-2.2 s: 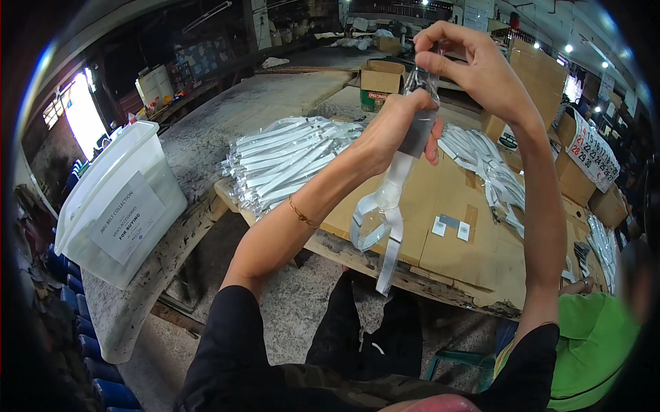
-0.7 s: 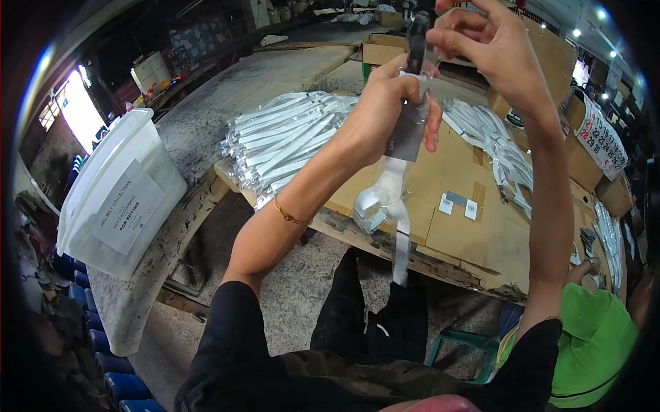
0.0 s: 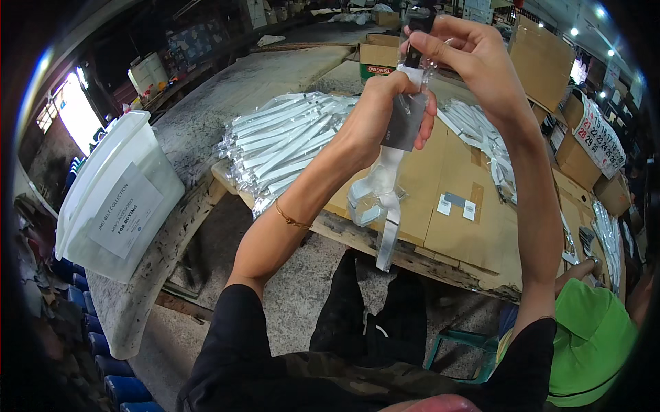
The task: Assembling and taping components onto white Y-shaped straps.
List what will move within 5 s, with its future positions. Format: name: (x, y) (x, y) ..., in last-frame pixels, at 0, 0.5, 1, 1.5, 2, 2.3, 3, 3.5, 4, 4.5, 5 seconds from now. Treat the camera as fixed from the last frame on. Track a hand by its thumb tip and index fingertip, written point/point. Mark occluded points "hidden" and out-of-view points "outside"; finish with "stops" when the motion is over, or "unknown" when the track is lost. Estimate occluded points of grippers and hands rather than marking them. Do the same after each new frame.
white Y-shaped strap in plastic sleeve: (385, 177) (382, 183) (396, 152) (412, 98) (351, 145) hidden hidden hidden hidden hidden hidden
white Y-shaped strap in plastic sleeve: hidden hidden hidden hidden hidden hidden (491, 156) (484, 143) (438, 34) outside (335, 234)
left hand: (414, 84)/(433, 112) (418, 87)/(427, 111) (388, 191)/(435, 165) (317, 243)/(332, 223) (277, 126)/(276, 106) (360, 158)/(367, 138) (474, 189)/(473, 184) (483, 159)/(493, 157) (432, 15)/(439, 25) outside (359, 183)/(367, 173)
right hand: (418, 44)/(413, 43) (419, 15)/(392, 34) outside (461, 4)/(455, 10) (399, 101)/(397, 106) (405, 106)/(419, 100) (483, 193)/(484, 186) (478, 188)/(478, 184) (476, 183)/(474, 179) (470, 173)/(473, 167) (390, 99)/(374, 88)

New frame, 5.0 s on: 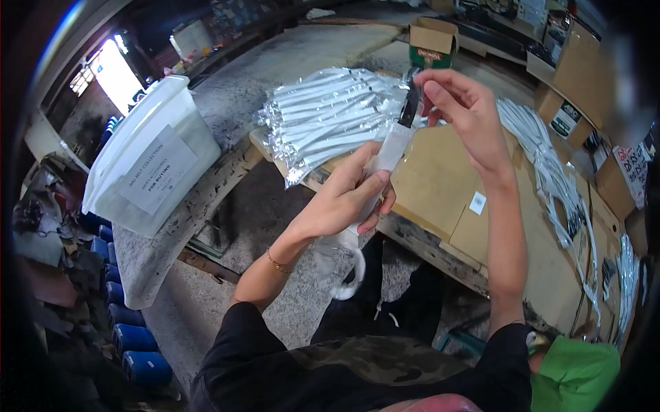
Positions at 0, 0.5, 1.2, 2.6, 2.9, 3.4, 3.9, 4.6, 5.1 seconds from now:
white Y-shaped strap in plastic sleeve: (356, 221) (388, 227) (432, 215) (416, 183) (422, 202) (433, 217) (448, 220) (430, 270) (439, 241)
gray hang tag: (494, 192) (494, 192) (494, 192) (437, 220) (438, 259) (439, 275) (433, 264) (449, 244) (451, 252)
left hand: (388, 173)/(399, 163) (397, 177)/(413, 215) (447, 158)/(454, 135) (419, 188)/(425, 193) (421, 206)/(426, 204) (437, 208)/(434, 223) (449, 224)/(454, 231) (449, 232)/(458, 239) (453, 240)/(460, 244)
right hand: (429, 89)/(415, 75) (445, 84)/(445, 96) (451, 68)/(465, 91) (437, 180)/(433, 176) (438, 204)/(437, 196) (454, 213)/(448, 211) (505, 189)/(496, 190) (488, 224)/(483, 217) (465, 240)/(465, 233)

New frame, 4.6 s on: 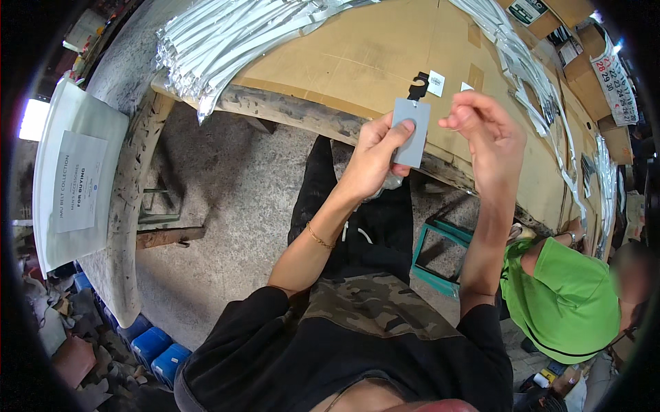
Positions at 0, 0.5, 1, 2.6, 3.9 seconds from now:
white Y-shaped strap in plastic sleeve: (393, 177) (397, 135) (399, 142) (391, 143) outside
gray hang tag: (409, 133) (414, 143) (415, 152) (409, 151) (505, 55)
left hand: (408, 120)/(422, 127) (417, 130)/(426, 134) (422, 141)/(430, 144) (411, 139)/(421, 147) unknown
right hand: (464, 106)/(455, 96) (435, 130)/(433, 120) (432, 138)/(429, 131) (441, 106)/(444, 88) (525, 80)/(519, 72)

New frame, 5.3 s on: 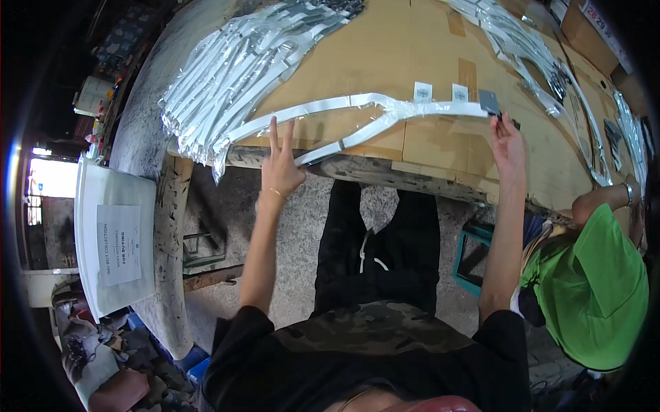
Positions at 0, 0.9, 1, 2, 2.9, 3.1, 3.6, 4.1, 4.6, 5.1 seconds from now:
white Y-shaped strap in plastic sleeve: (397, 109) (370, 97) (366, 101) (362, 104) (364, 103) (365, 104) (371, 98) (372, 99) (369, 99) (372, 104)
gray hang tag: (489, 102) (436, 132) (433, 130) (421, 136) (419, 143) (419, 141) (415, 132) (414, 131) (401, 132) (404, 136)
left hand: (296, 169)/(292, 125) (270, 73)/(284, 41) (303, 91)/(312, 57) (395, 134)/(403, 113) (394, 132)/(402, 107) (397, 134)/(404, 108) (392, 125)/(392, 125) (405, 122)/(401, 135) (397, 114)/(400, 121) (398, 119)/(401, 124)
right hand: (505, 114)/(499, 113) (448, 144)/(444, 140) (447, 144)/(443, 142) (431, 131)/(430, 130) (430, 138)/(427, 136) (430, 137)/(427, 134) (430, 131)/(428, 128) (428, 130)/(428, 126) (414, 133)/(416, 130) (413, 153)/(410, 153)

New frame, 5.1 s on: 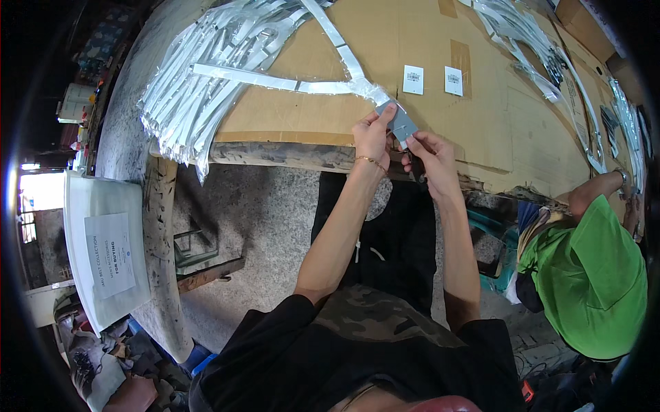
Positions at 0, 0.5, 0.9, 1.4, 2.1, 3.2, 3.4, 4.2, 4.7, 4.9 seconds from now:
white Y-shaped strap in plastic sleeve: (362, 88) (370, 98) (376, 111) (383, 113) (395, 114) (393, 127) stops
gray hang tag: (398, 122) (410, 132) (418, 149) (426, 153) (435, 157) (434, 167) (429, 164) stops
left hand: (391, 104)/(394, 109) (396, 112)/(408, 129) (406, 131)/(412, 149) (409, 138)/(420, 158) (412, 134)/(417, 137) (442, 173)/(445, 185) (431, 165)/(435, 179) (434, 161)/(433, 182) (439, 171)/(441, 186) (437, 172)/(441, 186)
right hand: (408, 140)/(405, 139) (423, 148)/(419, 156) (434, 160)/(430, 169) (441, 163)/(438, 173) (454, 169)/(447, 173) (451, 184)/(444, 188) (447, 184)/(440, 194) (440, 188)/(437, 184) (444, 182)/(450, 181) (444, 179)/(447, 177)

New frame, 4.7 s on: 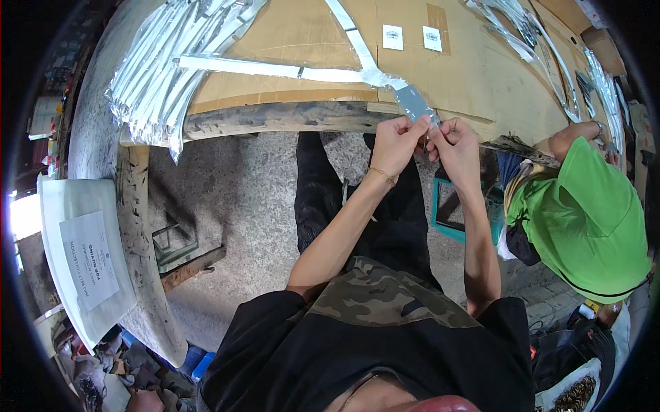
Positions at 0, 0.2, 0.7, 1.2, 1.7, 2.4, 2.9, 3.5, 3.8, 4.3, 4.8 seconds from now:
white Y-shaped strap in plastic sleeve: (373, 77) (373, 76) (376, 75) (380, 81) (379, 75) (379, 74) (377, 73) (374, 80) (377, 82) (410, 49) (374, 51)
gray hang tag: (414, 104) (414, 107) (411, 102) (413, 97) (408, 93) (413, 86) (407, 84) (404, 100) (417, 84) hidden hidden
left hand: (426, 118)/(428, 134) (424, 118)/(429, 134) (426, 121)/(431, 141) (424, 110)/(428, 129) (410, 102)/(421, 126) (415, 113)/(412, 116) (419, 113)/(416, 112) (409, 124)/(409, 132) (413, 90)/(422, 105) (409, 49)/(408, 43) (423, 67)/(419, 60)
right hand: (431, 130)/(436, 130) (431, 125)/(434, 124) (435, 114)/(441, 120) (439, 132)/(438, 117) (429, 136)/(432, 121) (430, 138)/(432, 96) (420, 144)/(422, 100) (435, 137)/(443, 119) (450, 99)/(441, 91) (451, 63)/(446, 43) (445, 63)/(457, 64)

